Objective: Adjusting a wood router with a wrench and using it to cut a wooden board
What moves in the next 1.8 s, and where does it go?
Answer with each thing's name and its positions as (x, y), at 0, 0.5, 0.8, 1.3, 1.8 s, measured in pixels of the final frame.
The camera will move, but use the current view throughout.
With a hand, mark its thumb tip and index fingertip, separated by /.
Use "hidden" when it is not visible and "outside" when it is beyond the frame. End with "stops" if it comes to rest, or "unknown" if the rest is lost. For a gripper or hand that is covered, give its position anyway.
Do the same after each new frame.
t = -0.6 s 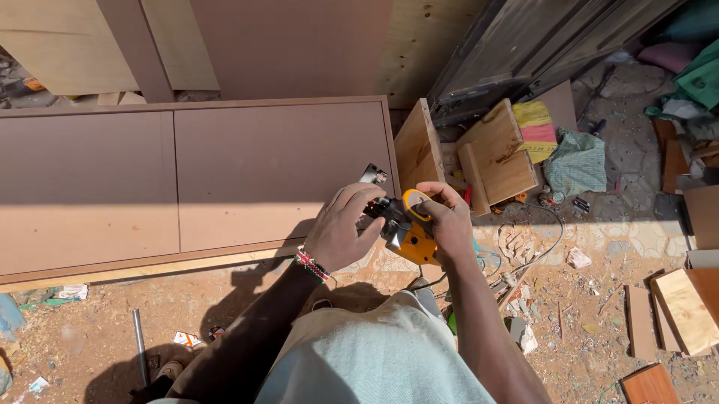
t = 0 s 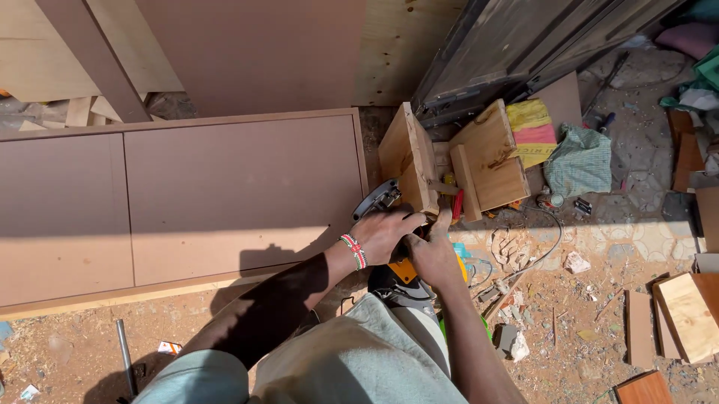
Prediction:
orange wood router: (402, 249) (395, 211) (392, 199) (366, 166) (363, 123)
left hand: (395, 248)/(418, 223) (390, 210)/(390, 179) (363, 169)/(355, 158) (328, 149)/(318, 152) (327, 131)/(329, 128)
right hand: (426, 219)/(429, 215) (391, 202)/(393, 176) (447, 196)/(435, 184) (420, 151)/(417, 149) (415, 99)/(408, 96)

